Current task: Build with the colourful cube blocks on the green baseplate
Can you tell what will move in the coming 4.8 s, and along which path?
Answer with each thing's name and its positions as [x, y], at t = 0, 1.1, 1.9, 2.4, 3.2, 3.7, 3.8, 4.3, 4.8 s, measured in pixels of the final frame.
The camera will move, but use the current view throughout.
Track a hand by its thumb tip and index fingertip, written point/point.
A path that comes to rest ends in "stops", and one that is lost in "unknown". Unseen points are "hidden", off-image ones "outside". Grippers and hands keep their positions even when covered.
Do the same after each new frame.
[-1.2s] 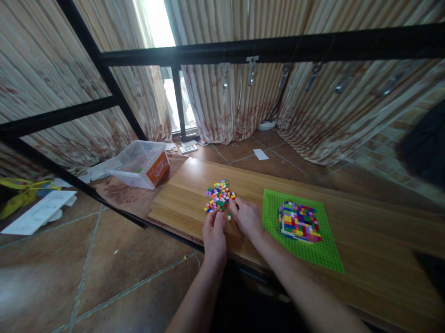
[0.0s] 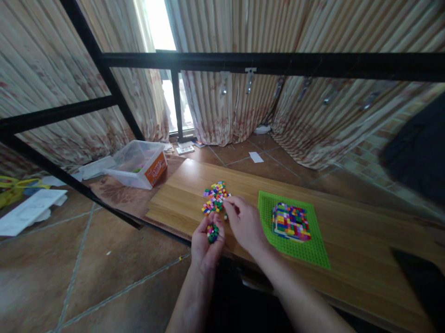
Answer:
handful of colourful blocks: [212, 233] [208, 234] [188, 239] [199, 233] [269, 234] [313, 230] [313, 228] [301, 221] [267, 207]
yellow block: hidden hidden [204, 211] [212, 209] [278, 219] hidden hidden hidden hidden
orange block: hidden hidden hidden hidden hidden [319, 210] [318, 209] [302, 204] [267, 191]
left hand: [209, 218]/[211, 213] [206, 219]/[207, 216] [187, 225]/[189, 223] [197, 219]/[200, 218] [270, 215]/[275, 219] [324, 207]/[315, 219] [323, 206]/[315, 218] [306, 201]/[298, 212] [268, 191]/[268, 196]
right hand: [224, 207]/[222, 210] [222, 216]/[220, 214] [206, 217]/[202, 213] [215, 212]/[210, 211] [278, 223]/[275, 217] [320, 213]/[315, 211] [319, 212]/[313, 214] [318, 208]/[311, 208] [308, 213]/[303, 214]

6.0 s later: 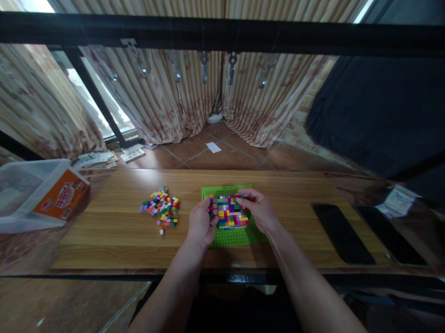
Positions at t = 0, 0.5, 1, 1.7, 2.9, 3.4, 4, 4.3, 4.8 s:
handful of colourful blocks: [212, 211] [220, 210] [227, 213] [215, 211] [214, 211] [215, 211] [217, 214] [220, 214] [214, 212]
orange block: [211, 196] [222, 196] hidden hidden hidden hidden hidden hidden hidden
blue block: hidden hidden hidden [216, 197] [216, 198] [216, 197] [221, 199] [223, 198] [228, 199]
left hand: [212, 195]/[214, 201] [224, 194]/[222, 205] [232, 197]/[229, 210] [219, 193]/[217, 202] [218, 193]/[217, 203] [221, 193]/[219, 202] [225, 195]/[222, 206] [227, 196]/[223, 209] [229, 196]/[227, 208]
right hand: [236, 199]/[238, 193] [235, 193]/[231, 193] [231, 197]/[229, 200] [241, 199]/[240, 199] [240, 197]/[241, 196] [238, 195]/[239, 195] [226, 201]/[227, 198] [225, 202]/[223, 203] [235, 200]/[232, 202]

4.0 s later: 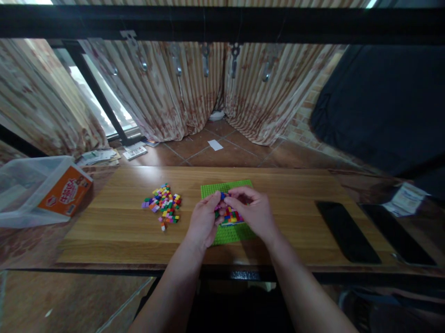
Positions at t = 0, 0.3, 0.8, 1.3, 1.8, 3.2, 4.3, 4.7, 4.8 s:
handful of colourful blocks: [219, 211] [222, 211] [216, 209] [211, 207] [214, 207] [216, 206] [221, 207] stops
blue block: [223, 196] [225, 196] [230, 196] [244, 195] hidden hidden hidden hidden hidden
left hand: [227, 192]/[223, 203] [229, 193]/[225, 206] [231, 193]/[229, 206] [214, 189]/[216, 194] [218, 192]/[219, 195] [218, 187]/[222, 193] [218, 191]/[225, 186] [221, 192]/[229, 188] [222, 192]/[229, 188]
right hand: [228, 198]/[229, 195] [227, 199]/[225, 200] [237, 198]/[234, 199] [246, 196]/[245, 198] [244, 194]/[242, 198] [241, 190]/[240, 193] [231, 196]/[226, 190] [231, 198]/[224, 198] [231, 197]/[225, 199]

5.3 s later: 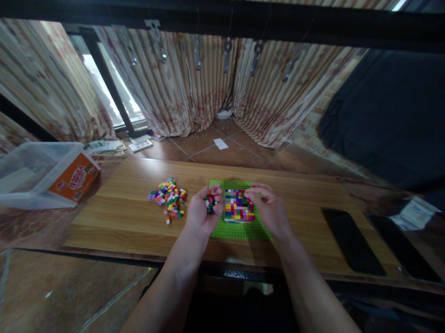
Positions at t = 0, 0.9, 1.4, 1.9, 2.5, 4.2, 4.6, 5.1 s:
handful of colourful blocks: [211, 203] [215, 205] [221, 205] [231, 210] [232, 212] [223, 208] [224, 208] [228, 213]
white block: hidden hidden hidden hidden [240, 197] [231, 192] [231, 194] [238, 197]
left hand: [212, 189]/[217, 187] [215, 190]/[222, 188] [220, 187]/[230, 191] [233, 185]/[240, 204] [245, 198]/[243, 205] [233, 194]/[233, 200] [235, 195]/[233, 202] [242, 198]/[240, 204]
right hand: [250, 193]/[246, 194] [248, 194]/[247, 190] [249, 193]/[250, 188] [239, 199]/[231, 194] [244, 196]/[241, 195] [245, 196]/[246, 191] [243, 196]/[246, 190] [246, 194]/[239, 192]

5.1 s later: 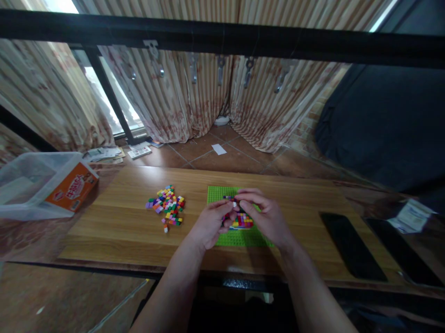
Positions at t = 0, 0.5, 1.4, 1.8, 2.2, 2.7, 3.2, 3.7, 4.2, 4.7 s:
handful of colourful blocks: [226, 220] [223, 215] [210, 211] [212, 208] [213, 204] [214, 204] [212, 212] hidden hidden hidden
white block: [235, 203] [245, 197] hidden hidden hidden hidden hidden hidden hidden hidden
left hand: [239, 205]/[237, 211] [231, 198]/[233, 205] [214, 197]/[215, 197] [207, 192]/[213, 191] [208, 189]/[216, 187] [210, 189]/[217, 186] [214, 192]/[219, 198] [230, 200]/[227, 214] [223, 197]/[223, 208] [225, 196]/[224, 209]
right hand: [243, 201]/[236, 199] [247, 197]/[243, 198] [238, 201]/[239, 197] [240, 199]/[242, 194] [222, 209]/[221, 207] [226, 208]/[222, 204] [232, 202]/[228, 202] [231, 205]/[225, 209] [250, 197]/[246, 195] [239, 202]/[236, 203]

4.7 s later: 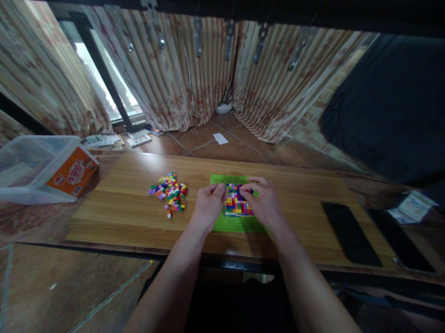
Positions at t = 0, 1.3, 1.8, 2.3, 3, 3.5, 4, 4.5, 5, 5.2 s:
handful of colourful blocks: hidden [226, 198] hidden hidden [214, 194] [213, 195] [213, 198] [213, 193] [213, 197] [216, 199]
left hand: [228, 183]/[227, 196] [235, 183]/[235, 195] [237, 181]/[233, 197] [237, 184]/[234, 197] [217, 175]/[223, 186] [216, 175]/[223, 186] [210, 179]/[223, 184] [205, 176]/[216, 175] [209, 178]/[219, 177] [215, 183]/[219, 183]
right hand: [242, 190]/[239, 191] [242, 184]/[232, 183] [234, 191]/[231, 187] [235, 191]/[232, 188] [238, 189]/[237, 191] [236, 189]/[237, 184] [236, 188]/[237, 182] [234, 188]/[232, 186] [221, 194]/[219, 191] [229, 189]/[227, 186]

